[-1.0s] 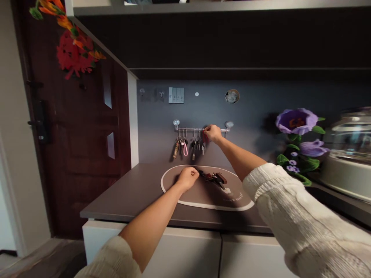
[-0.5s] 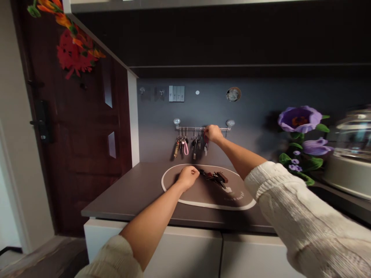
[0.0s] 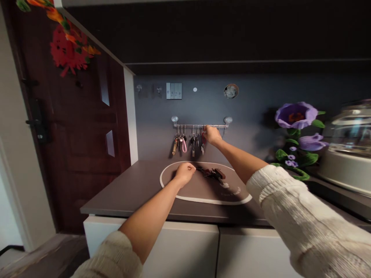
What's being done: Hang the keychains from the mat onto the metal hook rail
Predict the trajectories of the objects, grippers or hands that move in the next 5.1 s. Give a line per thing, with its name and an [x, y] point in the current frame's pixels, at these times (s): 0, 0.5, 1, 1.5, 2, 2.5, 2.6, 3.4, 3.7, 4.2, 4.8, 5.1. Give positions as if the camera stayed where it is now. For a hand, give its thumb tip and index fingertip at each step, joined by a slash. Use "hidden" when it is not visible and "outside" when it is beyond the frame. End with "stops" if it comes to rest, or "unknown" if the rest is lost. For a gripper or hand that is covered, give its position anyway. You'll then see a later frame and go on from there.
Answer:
black-headed key: [201, 170] [201, 170] [201, 170] [201, 170] [198, 172] [195, 171] [195, 171] [193, 168] [194, 169] [191, 165] [194, 165] [195, 164]
left hand: [194, 169]/[196, 171] [191, 167]/[193, 168] [189, 164]/[191, 166] [189, 167]/[191, 168] [189, 168]/[191, 169] [190, 166]/[192, 167] [190, 166]/[192, 167] [189, 163]/[192, 160] [191, 161]/[193, 163] [188, 157]/[190, 159] [190, 158]/[191, 159] [191, 159]/[192, 160]
right hand: [205, 134]/[204, 131] [205, 141]/[204, 136] [200, 157]/[199, 157] [200, 164]/[198, 165] [199, 166]/[198, 166] [195, 164]/[195, 163] [195, 163]/[194, 163] [192, 159]/[193, 156] [192, 158]/[194, 156] [191, 160]/[193, 161] [192, 159]/[195, 162] [194, 159]/[196, 161]

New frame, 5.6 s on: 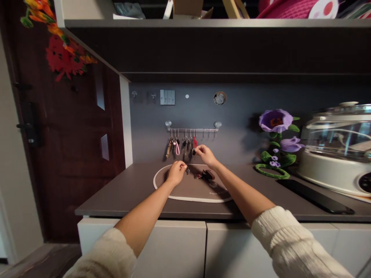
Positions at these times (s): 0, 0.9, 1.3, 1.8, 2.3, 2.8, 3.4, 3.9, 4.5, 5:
black-headed key: [194, 153] [198, 140] stops
small silver keys: [188, 171] [188, 171] [188, 171] [188, 171] [188, 171] [188, 171] [186, 170] [183, 170] [181, 167] [184, 160]
right hand: [195, 149]/[196, 150] [199, 136]/[198, 137] [200, 140]/[199, 141] [199, 141]/[198, 143] [190, 161]/[188, 161] [187, 167]/[186, 166] [188, 168]/[187, 168] [186, 165]/[185, 165] [182, 162]/[182, 164] [184, 156]/[187, 159]

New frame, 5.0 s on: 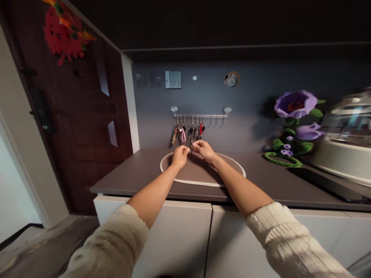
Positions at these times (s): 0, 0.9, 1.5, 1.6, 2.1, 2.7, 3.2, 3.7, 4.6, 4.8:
small silver keys: [191, 147] [211, 128] stops
left hand: [188, 149]/[189, 151] [191, 154]/[192, 156] [191, 154]/[192, 156] [191, 154]/[192, 156] [191, 154]/[192, 156] [193, 156]/[194, 158] [194, 157]/[195, 158] [194, 157]/[195, 159] [213, 151]/[213, 152] [210, 150]/[212, 150]
right hand: [191, 143]/[194, 146] [215, 121]/[214, 123] [213, 125]/[212, 126] [213, 126]/[212, 127] [215, 134]/[214, 134] [207, 152]/[207, 154] [209, 159]/[210, 161] [211, 153]/[210, 154] [215, 142]/[214, 146] [217, 141]/[216, 146]

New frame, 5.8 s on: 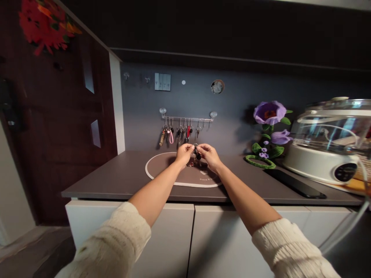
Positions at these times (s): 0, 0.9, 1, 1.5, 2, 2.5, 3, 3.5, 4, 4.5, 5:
black fob keychain with brown strap: [198, 155] [207, 141] [208, 139] [205, 138] stops
left hand: [194, 146]/[195, 147] [193, 150]/[194, 153] [193, 150]/[194, 154] [193, 149]/[193, 153] [192, 149]/[192, 153] [191, 151]/[191, 155] [192, 158]/[192, 160] [190, 163]/[190, 164] [190, 155]/[191, 158] [191, 152]/[192, 152] [194, 154]/[192, 153]
right hand: [197, 147]/[197, 148] [209, 128]/[210, 130] [209, 127]/[209, 129] [207, 126]/[206, 129] [206, 130]/[205, 131] [205, 138]/[205, 135] [203, 155]/[201, 154] [199, 160]/[198, 159] [197, 158]/[196, 156] [195, 157]/[194, 153] [194, 154]/[196, 154]

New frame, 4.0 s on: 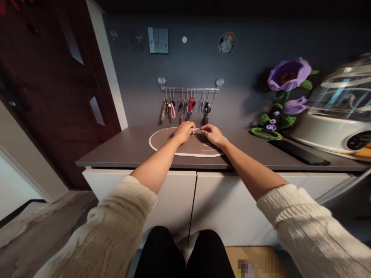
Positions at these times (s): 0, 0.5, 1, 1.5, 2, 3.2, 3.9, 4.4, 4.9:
key with red tag: [193, 132] [197, 131] [199, 133] [202, 132] [209, 127] [217, 105] stops
left hand: [194, 129]/[195, 131] [195, 125]/[196, 126] [198, 127]/[196, 127] [197, 126]/[197, 127] [195, 131]/[196, 133] [195, 134]/[195, 136] [196, 129]/[193, 120] [188, 138]/[175, 107] [178, 141]/[162, 114]
right hand: [201, 132]/[201, 130] [199, 129]/[198, 126] [198, 127]/[200, 127] [199, 125]/[201, 127] [207, 119]/[209, 122] [216, 101]/[217, 103] [213, 117]/[216, 114] [203, 130]/[219, 105] [204, 138]/[213, 113]

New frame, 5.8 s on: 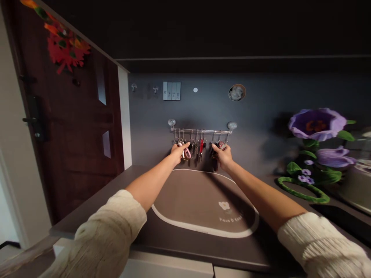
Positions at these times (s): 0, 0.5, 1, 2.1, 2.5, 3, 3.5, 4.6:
black fob keychain with brown strap: [216, 153] [219, 148] hidden [207, 159] [209, 150] [213, 184] [212, 210] [212, 210]
pink loop keychain: [187, 152] [182, 146] [191, 159] [200, 149] [201, 141] [189, 185] [184, 187] [184, 187]
tan charm keychain: [176, 145] hidden hidden hidden hidden [178, 186] [184, 202] [184, 202]
dark bunch of keys: [194, 148] [194, 148] [195, 147] [198, 139] [198, 130] hidden hidden hidden
left hand: [190, 143]/[185, 145] [185, 137]/[183, 137] [196, 152]/[193, 150] [206, 141]/[203, 140] [208, 133]/[204, 133] [198, 175]/[195, 171] [190, 173]/[192, 167] [173, 160]/[168, 178]
right hand: [213, 144]/[219, 145] [221, 137]/[226, 139] unknown

